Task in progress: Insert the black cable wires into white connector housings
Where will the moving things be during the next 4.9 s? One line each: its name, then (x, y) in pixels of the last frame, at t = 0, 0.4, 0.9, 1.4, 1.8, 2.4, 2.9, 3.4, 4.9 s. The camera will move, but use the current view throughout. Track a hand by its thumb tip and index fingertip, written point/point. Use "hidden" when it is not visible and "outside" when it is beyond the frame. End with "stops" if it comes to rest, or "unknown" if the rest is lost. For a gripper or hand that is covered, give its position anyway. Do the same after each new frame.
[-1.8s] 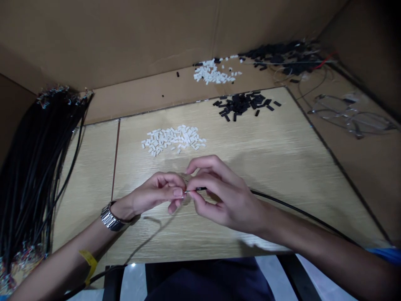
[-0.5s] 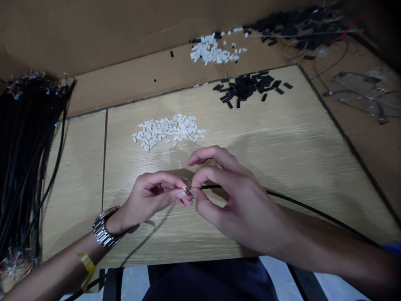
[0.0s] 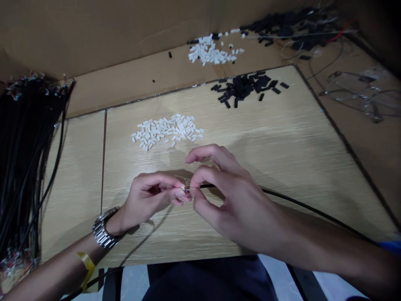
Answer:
black cable with exposed wires: (279, 195) (279, 195) (278, 196) (277, 196) (277, 197) (287, 202) (283, 200) (276, 195) (275, 196)
white connector housing: (183, 189) (183, 188) (183, 182) (177, 183) (178, 186) (182, 184) (181, 182) (181, 182) (178, 182)
left hand: (184, 192)/(185, 189) (185, 193)/(186, 190) (185, 186)/(184, 186) (176, 182)/(177, 185) (177, 187)/(177, 189) (184, 186)/(183, 187) (182, 184)/(182, 185) (183, 183)/(182, 184) (178, 182)/(178, 184)
right hand: (194, 190)/(195, 198) (190, 189)/(194, 196) (193, 182)/(192, 190) (191, 184)/(183, 192) (191, 184)/(181, 192) (197, 183)/(193, 189) (192, 184)/(192, 189) (190, 181)/(190, 186) (189, 182)/(183, 188)

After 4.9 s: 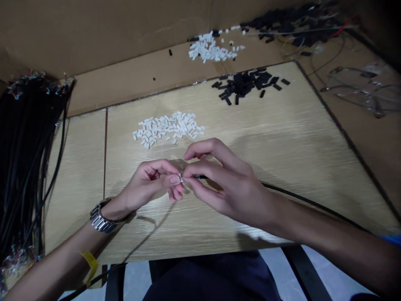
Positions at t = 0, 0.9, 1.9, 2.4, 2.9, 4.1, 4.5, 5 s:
black cable with exposed wires: (278, 189) (276, 191) (287, 203) (274, 195) (269, 190) (299, 199) (284, 194) (280, 189)
left hand: (181, 178)/(180, 181) (178, 179)/(180, 183) (181, 183)/(175, 190) (182, 183)/(176, 190) (184, 177)/(180, 183) (184, 174)/(175, 185) stops
right hand: (192, 177)/(186, 184) (191, 184)/(183, 191) (189, 189)/(184, 186) (189, 186)/(182, 182) (190, 177)/(184, 175) (192, 175)/(185, 171) stops

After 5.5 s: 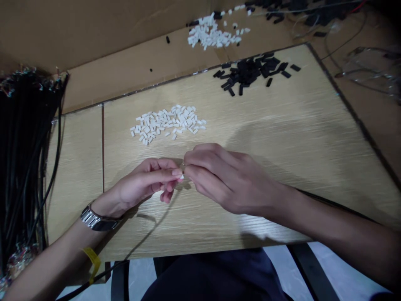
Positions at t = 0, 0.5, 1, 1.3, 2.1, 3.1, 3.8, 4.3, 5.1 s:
black cable with exposed wires: (304, 192) (307, 195) (312, 197) (312, 199) (323, 202) (305, 197) (299, 196) (299, 196) (203, 184)
white connector housing: (182, 176) (180, 177) (180, 178) (178, 180) (176, 184) (179, 179) (181, 171) (182, 170) (173, 175)
left hand: (184, 175)/(177, 182) (183, 174)/(177, 184) (183, 175)/(176, 184) (180, 178)/(174, 187) (180, 183)/(166, 194) (182, 176)/(173, 187) (181, 175)/(182, 173) (182, 172)/(182, 172) (170, 177)/(173, 175)
right hand: (193, 172)/(188, 171) (192, 177)/(186, 173) (192, 176)/(185, 172) (191, 179)/(184, 175) (193, 189)/(179, 179) (193, 181)/(180, 175) (190, 171)/(188, 174) (188, 169)/(187, 173) (179, 170)/(182, 179)

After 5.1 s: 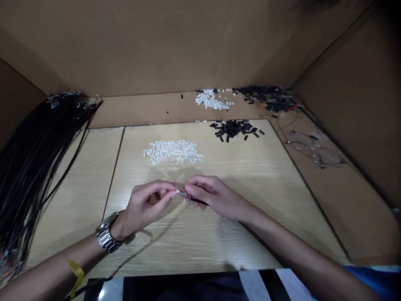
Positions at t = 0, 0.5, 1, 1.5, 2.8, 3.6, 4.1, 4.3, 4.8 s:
black cable with exposed wires: (199, 201) (200, 208) (195, 202) (197, 202) (200, 197) (183, 196) (185, 197) (199, 209) (201, 198)
white connector housing: (177, 191) (179, 199) (177, 189) (177, 187) (177, 186) (173, 184) (177, 189) (177, 189) hidden
left hand: (174, 193)/(177, 191) (171, 200)/(177, 200) (174, 191)/(177, 189) (174, 189)/(177, 187) (177, 191)/(178, 190) (174, 185)/(176, 181) (177, 191)/(179, 191) (176, 191)/(179, 191) (177, 195)/(182, 192)
right hand: (184, 188)/(183, 196) (180, 193)/(183, 201) (180, 188)/(181, 186) (181, 185)/(182, 182) (182, 192)/(179, 188) (180, 195)/(183, 199) stops

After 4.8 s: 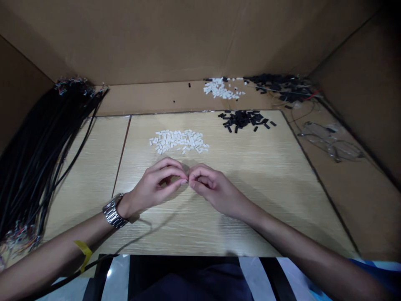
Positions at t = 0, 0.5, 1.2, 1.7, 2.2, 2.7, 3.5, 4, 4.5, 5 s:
black cable with exposed wires: (207, 186) (206, 185) (247, 198) (253, 204) (260, 210) (265, 213) (275, 218) stops

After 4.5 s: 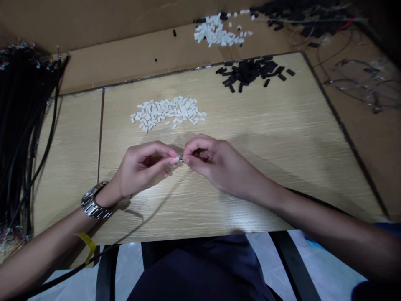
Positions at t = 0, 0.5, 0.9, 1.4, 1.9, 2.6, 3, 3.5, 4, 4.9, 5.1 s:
black cable with exposed wires: (297, 192) (299, 194) (307, 195) (186, 163) (197, 164) (190, 163) (191, 164) (191, 173) (204, 169) (287, 193) (294, 192)
white connector housing: (177, 159) (177, 162) (175, 160) (174, 160) (172, 161) (172, 161) (171, 160) (175, 170) (174, 167) (173, 159) (173, 158)
left hand: (178, 162)/(179, 159) (176, 166)/(181, 163) (174, 164)/(178, 161) (171, 165)/(176, 161) (168, 166)/(172, 160) (168, 166)/(172, 160) (168, 165)/(172, 160) (168, 173)/(175, 172) (168, 172)/(174, 168) (172, 163)/(174, 160) (172, 163)/(174, 160)
right hand: (181, 158)/(184, 164) (182, 162)/(183, 168) (182, 160)/(184, 164) (180, 157)/(181, 163) (183, 149)/(188, 160) (182, 155)/(187, 163) (182, 153)/(186, 158) (181, 160)/(181, 156) (180, 162)/(179, 166) (187, 163)/(184, 168) (186, 162)/(185, 168)

